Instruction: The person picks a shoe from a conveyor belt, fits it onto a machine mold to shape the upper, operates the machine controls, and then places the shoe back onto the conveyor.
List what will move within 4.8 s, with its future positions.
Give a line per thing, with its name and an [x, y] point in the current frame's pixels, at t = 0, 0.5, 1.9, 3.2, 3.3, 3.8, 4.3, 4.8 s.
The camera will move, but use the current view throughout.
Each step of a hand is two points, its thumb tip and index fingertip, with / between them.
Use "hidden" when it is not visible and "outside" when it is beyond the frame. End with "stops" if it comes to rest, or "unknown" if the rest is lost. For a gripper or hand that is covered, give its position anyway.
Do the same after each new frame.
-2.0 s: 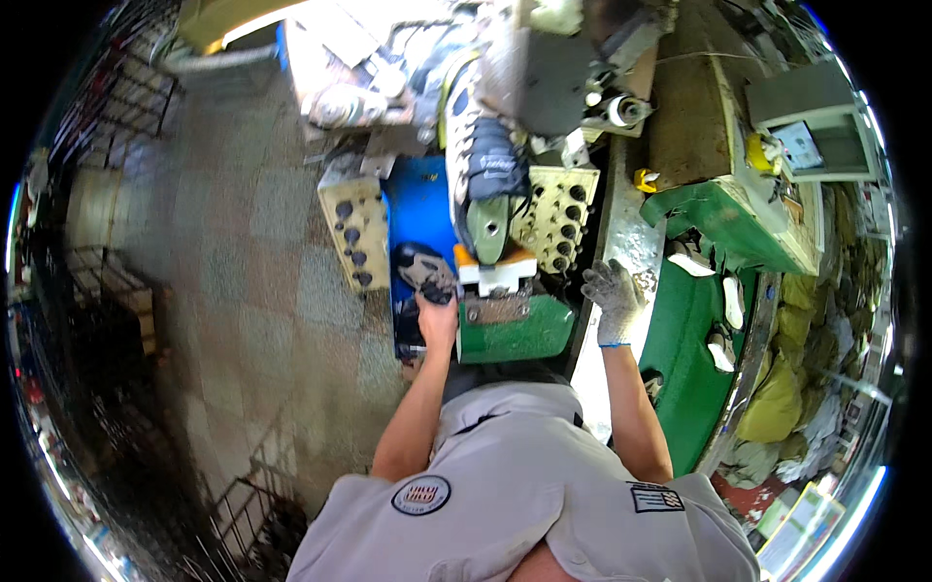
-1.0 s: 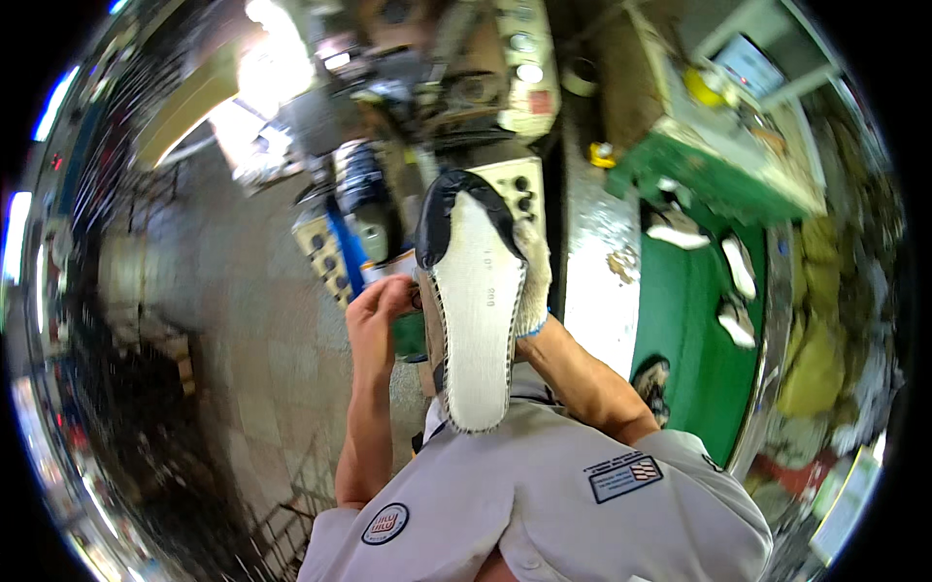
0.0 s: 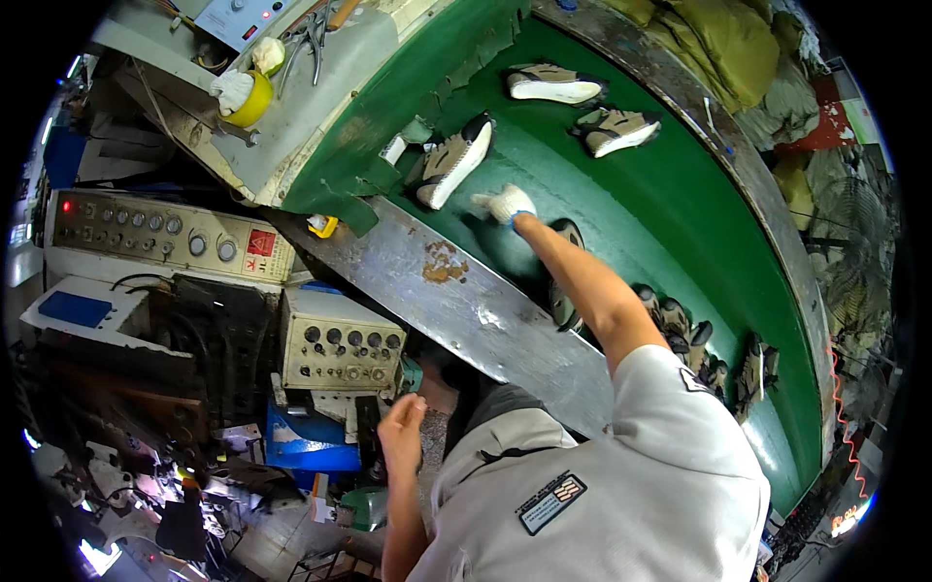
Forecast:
tan and black shoe on a last: [260, 496] [260, 496] hidden hidden hidden [371, 444] [351, 535] [358, 487]
tan and black shoe on a last: [454, 160] [434, 182] [237, 484] [247, 479] [247, 476] [260, 487] stops
left hand: [420, 406]/[417, 396] [409, 430]/[407, 422] [246, 482]/[241, 471] [259, 472]/[262, 455] [265, 470]/[269, 455] [382, 440]/[384, 446] [362, 549]/[344, 537] [303, 495]/[316, 475]
right hand: [475, 198]/[504, 193] [438, 197]/[438, 195] [241, 460]/[232, 442] [255, 441]/[254, 436] [254, 436]/[255, 432] [342, 409]/[349, 386] [318, 470]/[319, 440] [328, 449]/[315, 444]

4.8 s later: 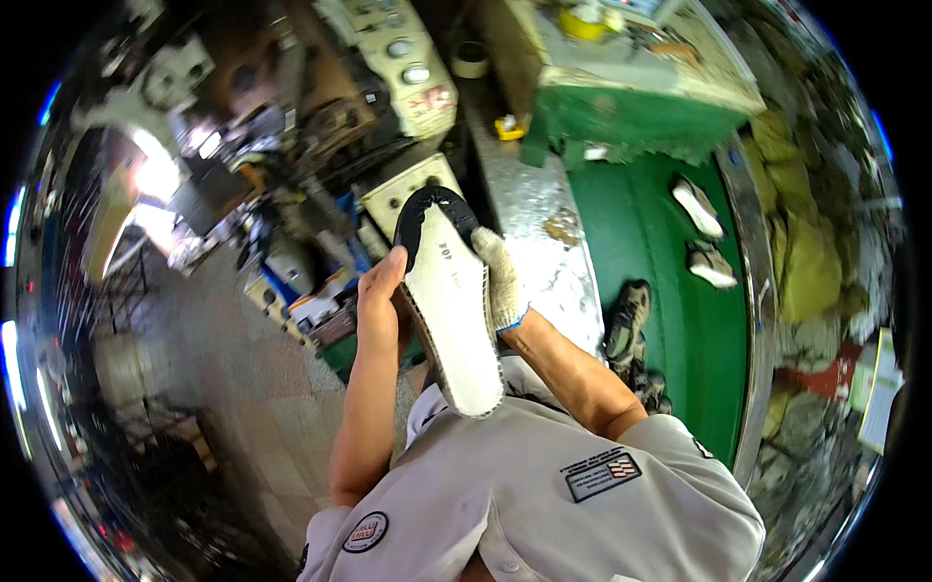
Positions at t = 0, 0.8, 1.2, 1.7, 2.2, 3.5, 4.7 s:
tan and black shoe on a last: [449, 298] [663, 347] stops
tan and black shoe on a last: [711, 265] [711, 265] [711, 284] [632, 250] [385, 246] [325, 235] [284, 225]
left hand: [389, 258]/[412, 256] [513, 294]/[507, 289] [485, 319]/[475, 315] [543, 222]/[535, 217] [342, 232]/[341, 228] [269, 269]/[284, 263] [263, 235]/[293, 234]
right hand: [480, 233]/[438, 231] [680, 286]/[683, 302] [696, 265]/[694, 278] [642, 263]/[625, 242] [423, 223]/[400, 214] [352, 208]/[343, 206] [312, 204]/[301, 209]

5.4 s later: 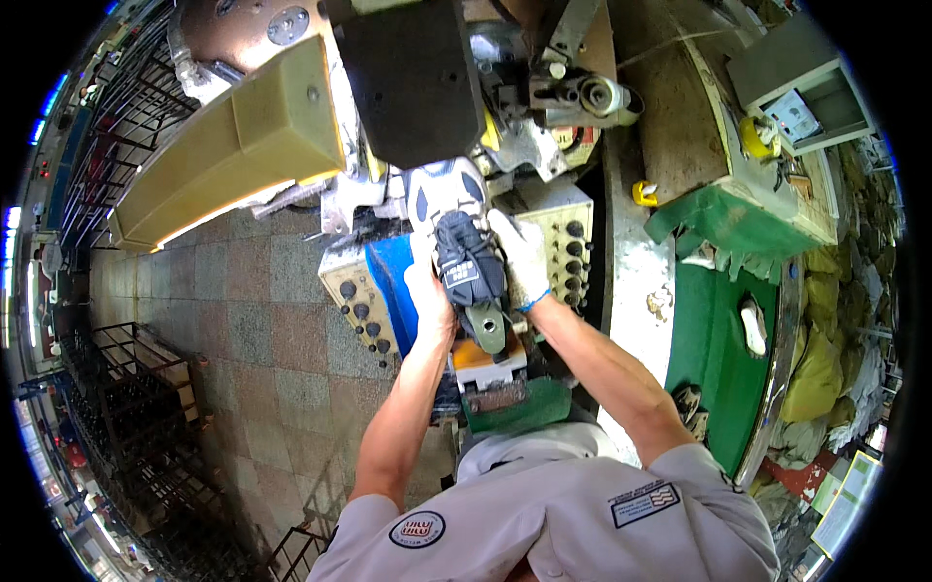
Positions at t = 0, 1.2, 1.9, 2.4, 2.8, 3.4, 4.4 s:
tan and black shoe on a last: hidden [392, 382] [702, 389] [731, 416] [701, 427] hidden [701, 433]
tan and black shoe on a last: [459, 247] [458, 283] [458, 283] hidden hidden hidden hidden
tan and black shoe on a last: [751, 324] [751, 324] [751, 324] [751, 324] [751, 324] [744, 332] [626, 312]
left hand: [427, 244]/[452, 244] [428, 400]/[382, 382] [704, 339]/[687, 325] [743, 360]/[731, 365] [671, 350]/[656, 348] [606, 358]/[597, 357] [595, 261]/[582, 253]
right hand: [488, 216]/[476, 223] [570, 346]/[553, 311] [722, 343]/[698, 321] [745, 391]/[738, 370] [710, 404]/[704, 415] [761, 362]/[758, 338] [647, 296]/[617, 281]

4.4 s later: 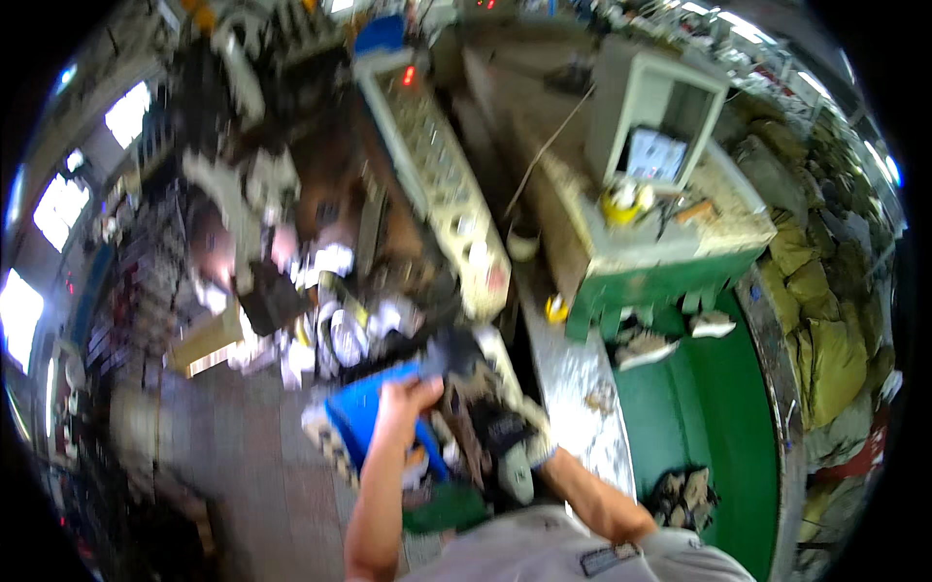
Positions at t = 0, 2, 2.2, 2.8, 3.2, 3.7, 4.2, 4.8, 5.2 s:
tan and black shoe on a last: hidden hidden hidden hidden hidden [397, 459] [324, 523] [484, 504] [516, 504]
tan and black shoe on a last: [484, 415] [351, 390] [351, 389] [355, 392] stops
left hand: [439, 383]/[439, 381] [339, 394]/[361, 397] [339, 395]/[361, 396] [349, 395]/[369, 391] [339, 412]/[352, 408] [411, 464]/[388, 455] [324, 515]/[317, 496] [466, 475]/[435, 426] [509, 469]/[507, 438]
right hand: [504, 397]/[480, 394] [379, 370]/[368, 375] [379, 369]/[368, 376] [381, 367]/[377, 374] [414, 364]/[411, 368] [519, 411]/[512, 412] [410, 455]/[392, 427] [499, 455]/[461, 448] [528, 452]/[492, 444]

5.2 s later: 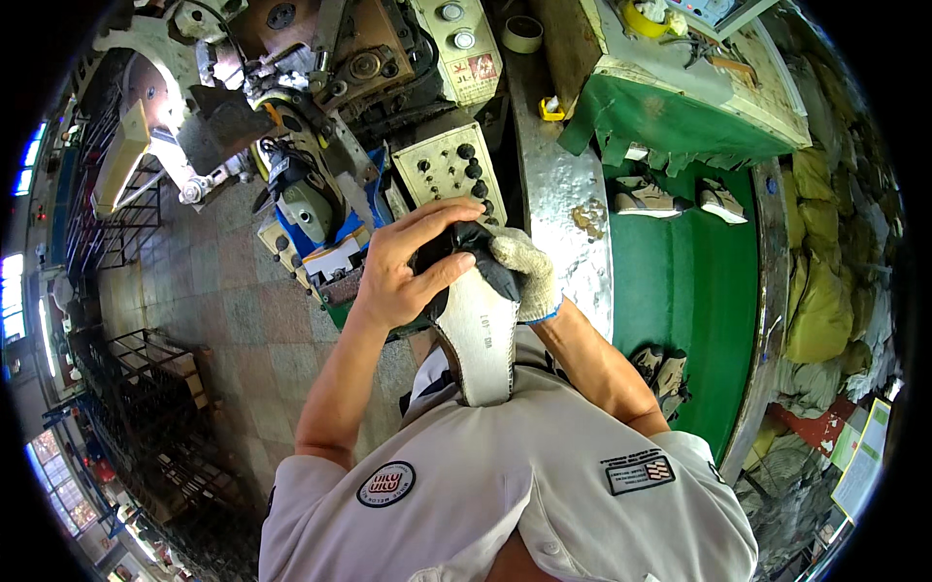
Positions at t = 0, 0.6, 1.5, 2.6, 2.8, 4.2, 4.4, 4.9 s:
tan and black shoe on a last: [473, 308] [488, 313] [483, 318] [465, 327] [464, 324] [646, 219] stops
tan and black shoe on a last: [299, 186] [299, 186] [299, 186] [299, 186] [299, 186] [362, 264] [343, 265] [350, 278]
left hand: [471, 259]/[473, 216] [463, 275]/[461, 233] [418, 255]/[455, 236] [450, 320]/[464, 292] [450, 317]/[464, 288] [379, 285]/[380, 290] [361, 288]/[352, 290] [303, 280]/[320, 268]
right hand: [500, 243]/[456, 228] [460, 218]/[433, 206] [417, 293]/[418, 270] [437, 348]/[446, 322] [467, 353]/[458, 324] [594, 299]/[606, 292] [581, 276]/[590, 266] [405, 197]/[364, 189]

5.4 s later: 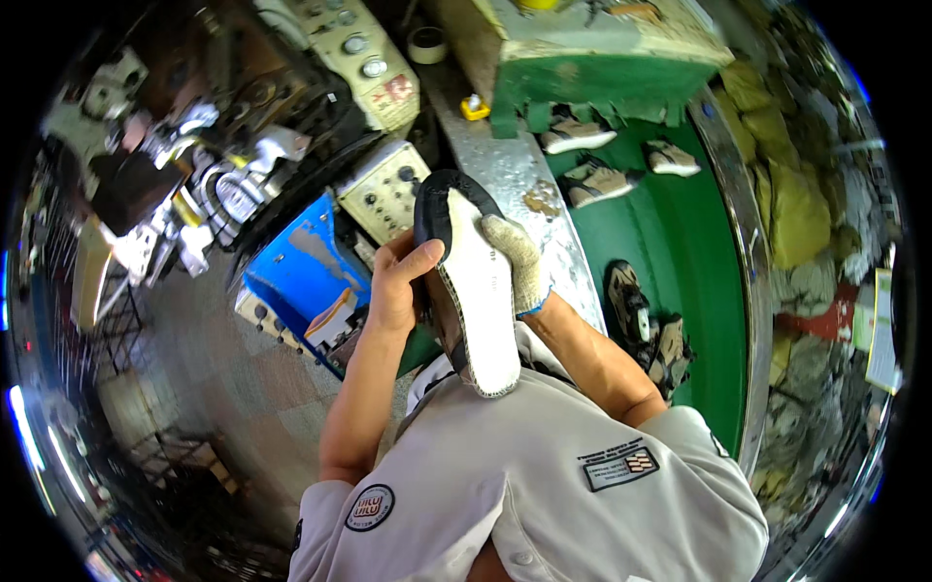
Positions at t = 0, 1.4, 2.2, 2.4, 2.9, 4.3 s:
tan and black shoe on a last: [600, 182] [592, 186] [311, 254] [283, 248] [260, 235] [260, 238]
tan and black shoe on a last: [466, 284] [673, 290] hidden hidden hidden hidden
left hand: [433, 246]/[448, 227] [448, 280]/[446, 274] [268, 257]/[269, 251] [246, 260]/[242, 252] [237, 248]/[241, 239] [254, 250]/[269, 233]
right hand: [490, 221]/[456, 211] [593, 204]/[581, 194] [330, 218]/[321, 219] [300, 216]/[293, 215] [278, 209]/[274, 206] [279, 214]/[279, 215]

